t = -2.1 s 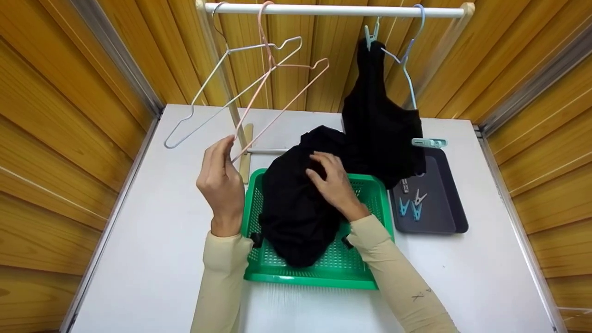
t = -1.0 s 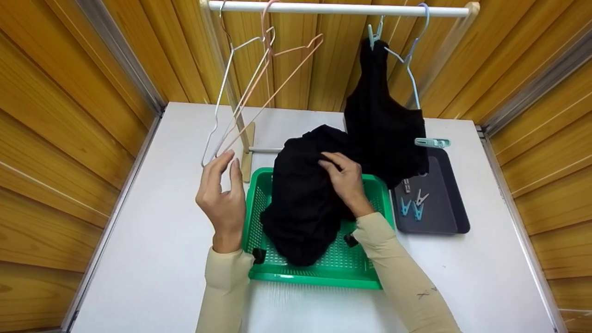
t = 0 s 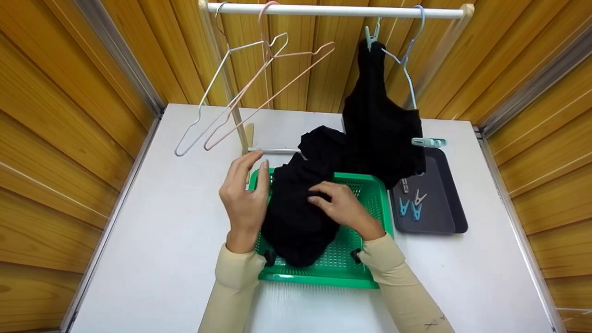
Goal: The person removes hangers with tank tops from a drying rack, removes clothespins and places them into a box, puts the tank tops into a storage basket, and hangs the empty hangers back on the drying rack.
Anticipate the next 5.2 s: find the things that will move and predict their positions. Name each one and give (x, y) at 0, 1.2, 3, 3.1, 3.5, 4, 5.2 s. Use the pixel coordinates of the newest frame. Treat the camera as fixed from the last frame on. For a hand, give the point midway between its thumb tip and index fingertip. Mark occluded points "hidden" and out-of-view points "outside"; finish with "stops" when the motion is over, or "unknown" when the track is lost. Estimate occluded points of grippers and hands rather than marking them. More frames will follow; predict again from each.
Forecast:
black tank top: (298, 213) (312, 228) hidden hidden (287, 221) stops
black tank top with white label: (382, 125) (382, 125) (382, 125) (382, 125) (382, 125) (382, 125) (364, 114)
blue wire hanger: (405, 73) (405, 73) (405, 73) (405, 73) (405, 73) (405, 73) (390, 73)
mint green clothespin: (428, 142) (428, 142) (428, 142) (428, 142) (428, 142) (428, 142) (390, 143)
left hand: (268, 159) (321, 158) (387, 149) (391, 149) (405, 148) (411, 151) (385, 147)
right hand: (312, 199) (317, 177) unknown

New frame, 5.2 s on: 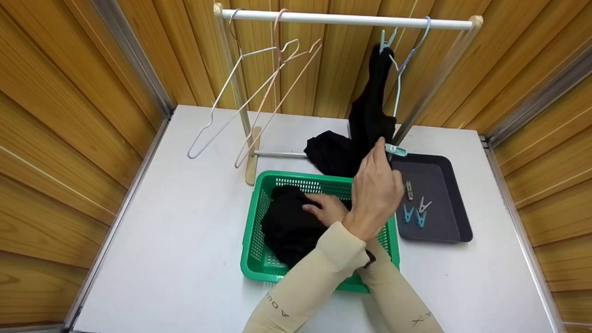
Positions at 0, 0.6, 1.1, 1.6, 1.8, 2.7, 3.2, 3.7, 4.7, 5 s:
black tank top: (292, 226) (292, 226) hidden hidden hidden (304, 231) stops
black tank top with white label: (372, 120) (376, 122) (374, 125) (368, 125) (364, 125) (342, 129) (337, 128) (334, 132) (328, 160) (332, 165)
blue wire hanger: (398, 81) (397, 85) (392, 85) (388, 81) (385, 81) (348, 83) (341, 76) (343, 89) (332, 144) (333, 156)
mint green clothespin: (386, 41) (420, 48) (424, 52) (426, 44) (425, 44) (394, 40) (386, 35) (400, 47) (401, 125) (398, 146)
mint green clothespin: (396, 150) (368, 143) (352, 134) (344, 130) (339, 131) (292, 135) (283, 135) (274, 145) (255, 169) (254, 175)
left hand: (391, 154) (368, 143) (357, 137) (351, 133) (346, 133) (304, 138) (296, 136) (288, 145) (270, 174) (269, 181)

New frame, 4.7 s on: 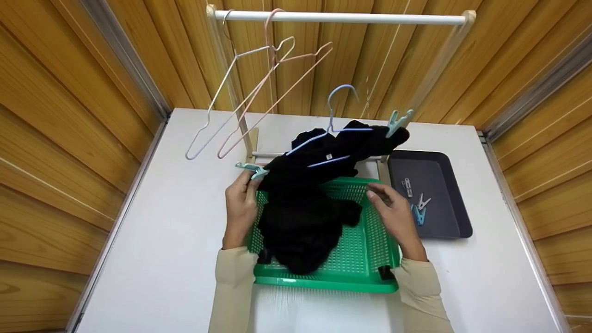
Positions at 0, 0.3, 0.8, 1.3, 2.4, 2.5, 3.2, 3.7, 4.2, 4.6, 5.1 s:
black tank top with white label: (326, 160) (330, 164) (332, 178) stops
blue wire hanger: (329, 143) (330, 155) (331, 170) (331, 178) (328, 183) stops
mint green clothespin: (398, 122) (396, 143) (396, 165) (394, 180) (389, 186) (389, 186) (391, 189) (401, 182) (426, 176) (421, 183) (408, 194)
mint green clothespin: (253, 170) (252, 176) (254, 183) stops
left hand: (268, 176) (268, 182) (268, 191) (270, 195) (261, 193) stops
right hand: (374, 191) (388, 185) (415, 178) (415, 175) (395, 184) (395, 185) (398, 188) (414, 181) (437, 175) (424, 184) (413, 197)

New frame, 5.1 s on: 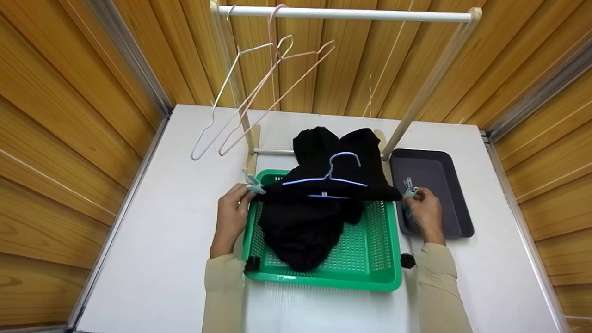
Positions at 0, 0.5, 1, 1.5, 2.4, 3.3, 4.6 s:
mint green clothespin: (411, 192) (402, 193) (401, 201) stops
right hand: (415, 196) (413, 195) (414, 185) (412, 172) (335, 195) (288, 184) (257, 191)

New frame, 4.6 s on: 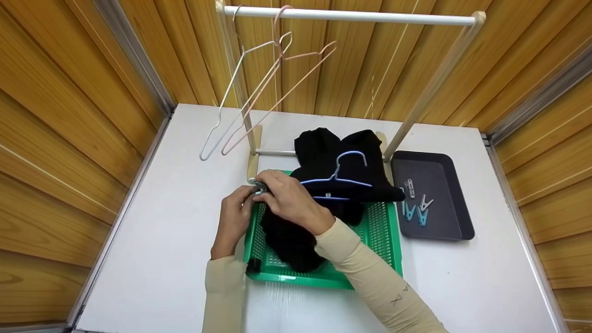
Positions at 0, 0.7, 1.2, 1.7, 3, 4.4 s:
black tank top with white label: (340, 179) (340, 180) (348, 178) (353, 171) (337, 181) (337, 181)
blue wire hanger: (333, 182) (334, 182) (337, 180) (338, 165) (333, 181) (332, 181)
mint green clothespin: (257, 186) (268, 181) (289, 179) (313, 179) (408, 163) (408, 198)
right hand: (259, 192) (269, 188) (291, 188) (313, 188) (410, 166) (423, 188)

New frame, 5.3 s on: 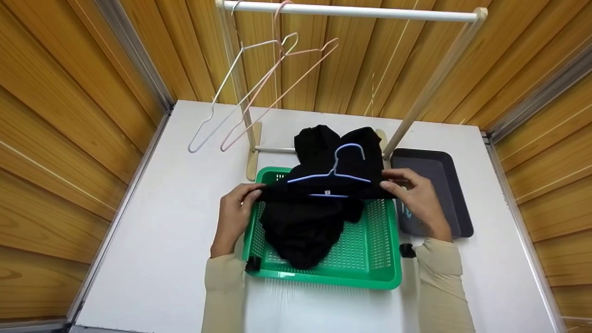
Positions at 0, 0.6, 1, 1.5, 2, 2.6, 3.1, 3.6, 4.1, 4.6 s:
blue wire hanger: (332, 178) (333, 180) (343, 175) (355, 171) (363, 168) (364, 166) (359, 167) (342, 175) (334, 182) (311, 173)
left hand: (267, 190) (267, 190) (263, 188) (257, 185) (254, 186) (255, 187) (258, 187) (274, 187) (279, 190) (254, 185)
right hand: (389, 181) (371, 187) (381, 183) (397, 180) (409, 177) (410, 174) (404, 175) (390, 181) (379, 184) (400, 175)

